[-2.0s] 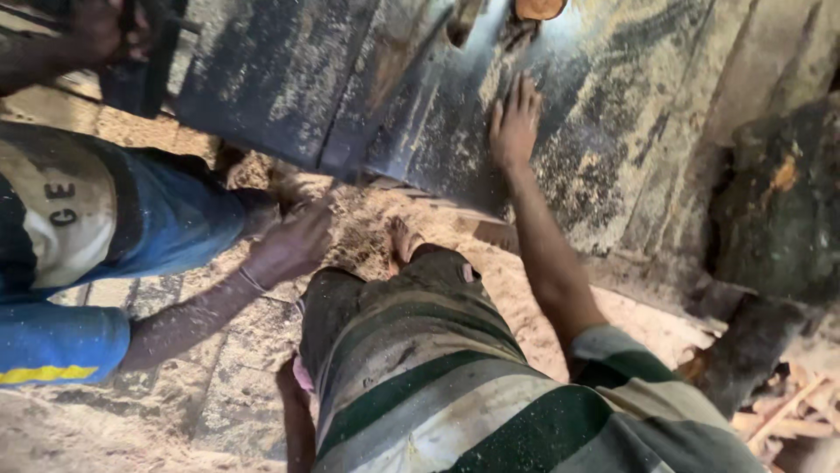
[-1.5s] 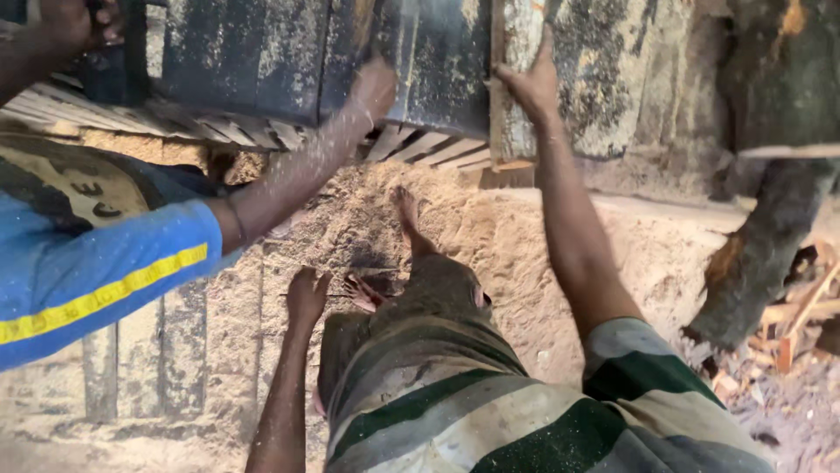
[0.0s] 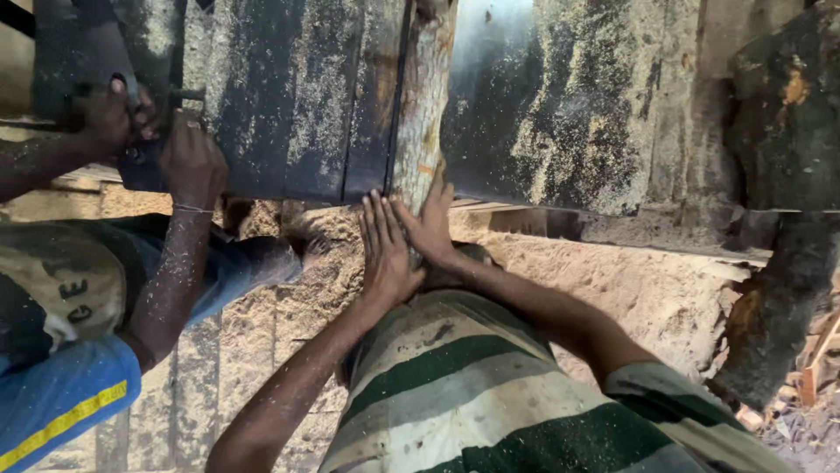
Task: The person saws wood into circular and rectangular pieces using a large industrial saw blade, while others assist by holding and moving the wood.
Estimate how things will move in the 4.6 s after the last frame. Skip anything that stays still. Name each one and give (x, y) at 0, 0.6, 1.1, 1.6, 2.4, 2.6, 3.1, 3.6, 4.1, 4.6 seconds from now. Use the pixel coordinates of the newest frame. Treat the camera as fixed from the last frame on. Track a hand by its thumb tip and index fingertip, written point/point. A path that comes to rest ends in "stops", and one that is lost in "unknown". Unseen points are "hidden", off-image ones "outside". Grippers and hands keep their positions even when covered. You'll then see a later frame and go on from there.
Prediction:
thin log with mottled pale and brown bark: (421, 105) (405, 100) (419, 81) (419, 79) hidden hidden hidden hidden hidden hidden
smooth grey-green log: hidden hidden hidden hidden hidden hidden hidden (764, 300) (764, 300) (763, 239)
left hand: (426, 262)/(383, 197) (413, 205)/(384, 151) (400, 136)/(408, 99) (231, 165)/(221, 130) (214, 149)/(229, 136) (220, 142)/(223, 145) (209, 119)/(212, 130) (213, 134)/(223, 129) (318, 158)/(310, 145) (509, 303)/(508, 292)
right hand: (393, 201)/(446, 162) (407, 131)/(426, 107) (428, 89)/(449, 77) (498, 235)/(509, 206) (515, 242)/(532, 210) (515, 243)/(532, 210) (511, 238)/(538, 208) (514, 237)/(543, 203) (518, 260)/(542, 229) (688, 265)/(721, 258)

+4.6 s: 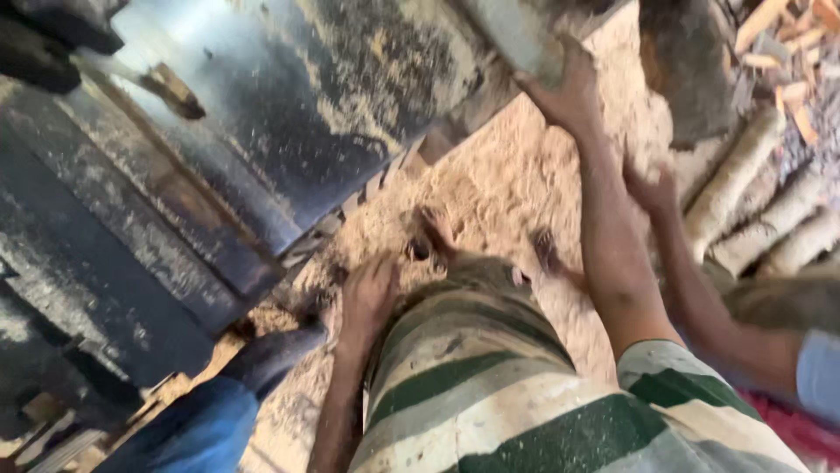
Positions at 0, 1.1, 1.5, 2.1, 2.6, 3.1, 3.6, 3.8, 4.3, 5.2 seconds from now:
smooth grey-green log: (516, 33) (428, 78) (410, 186) (376, 273) (346, 224) (300, 139) (228, 21) outside outside (309, 40)
left hand: (397, 270)/(393, 259) (469, 158)/(447, 152) (475, 265)/(458, 242) (492, 363)/(468, 342) (475, 326)/(450, 312) (441, 238)/(416, 234) (370, 129)/(350, 140) (365, 101)/(305, 130) (292, 35)/(241, 49) (389, 336)/(387, 335)
right hand: (520, 90)/(549, 51) (484, 159)/(482, 128) (437, 250)/(453, 191) (445, 358)/(442, 296) (415, 323)/(417, 259) (385, 235)/(378, 178) (287, 96)/(296, 57) (258, 36)/(272, 30) outside (324, 67)/(313, 28)

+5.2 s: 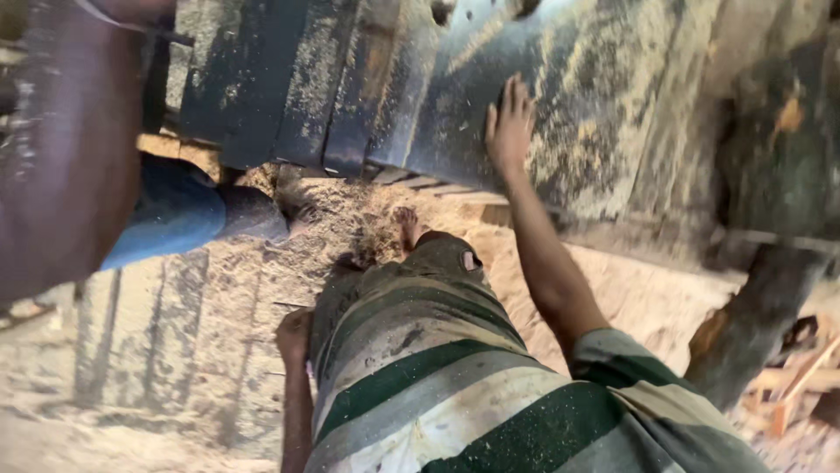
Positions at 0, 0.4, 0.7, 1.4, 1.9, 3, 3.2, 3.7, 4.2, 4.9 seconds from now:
smooth grey-green log: (506, 82) (513, 126) (490, 199) (395, 298) (413, 267) (471, 120) (470, 116) (507, 54) (501, 140) (492, 268)
left hand: (309, 307)/(306, 305) (304, 306)/(298, 304) (382, 320)/(379, 302) outside/(379, 420) (407, 437)/(392, 385) (464, 227)/(430, 172) (476, 183)/(439, 128) (483, 128)/(462, 104) (409, 255)/(403, 245) (405, 382)/(403, 371)
right hand: (492, 105)/(513, 80) (561, 189)/(578, 182) (474, 231)/(518, 209) (372, 419)/(417, 365) (386, 378)/(429, 333) (447, 172)/(489, 145) (457, 128)/(496, 104) (517, 91)/(522, 86) (520, 70)/(539, 56) (466, 302)/(516, 271)

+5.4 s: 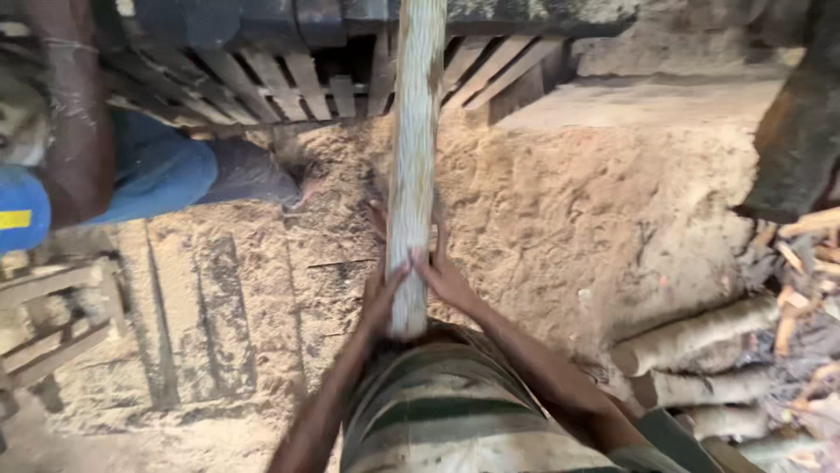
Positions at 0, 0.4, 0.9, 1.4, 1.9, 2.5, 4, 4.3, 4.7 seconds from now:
smooth grey-green log: (416, 158) (397, 198) (381, 114) (384, 43) outside hidden hidden hidden hidden
left hand: (407, 274)/(410, 266) (391, 327)/(394, 319) (382, 237)/(387, 233) (379, 131)/(385, 143) (337, 63)/(368, 13) outside outside outside outside
right hand: (418, 257)/(448, 223) (396, 314)/(423, 262) (388, 223)/(415, 182) (382, 121)/(412, 90) outside (452, 20)/outside (421, 233)/(430, 227) (405, 225)/(413, 219) (404, 181)/(409, 176)

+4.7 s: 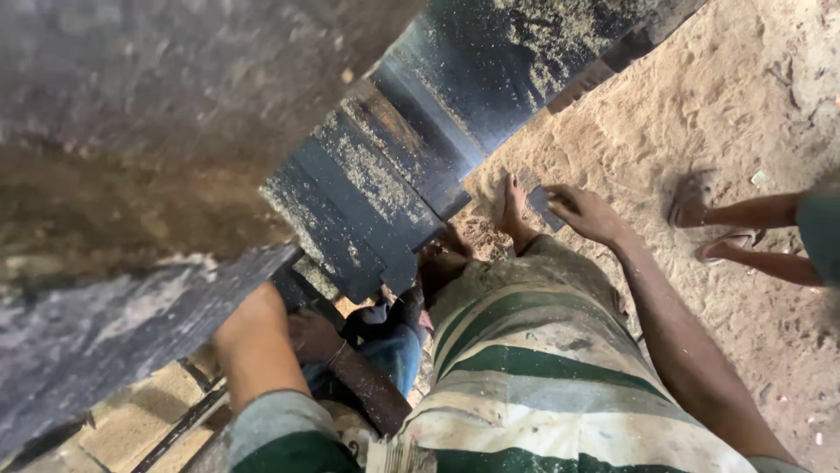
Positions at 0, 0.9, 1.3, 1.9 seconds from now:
left hand: (257, 90)/(221, 69) (351, 36)/(345, 12) (322, 181)/(313, 177) (316, 219)/(304, 204)
right hand: (550, 206)/(548, 192) (412, 75)/(403, 40) (525, 189)/(512, 176) (491, 138)/(478, 126)

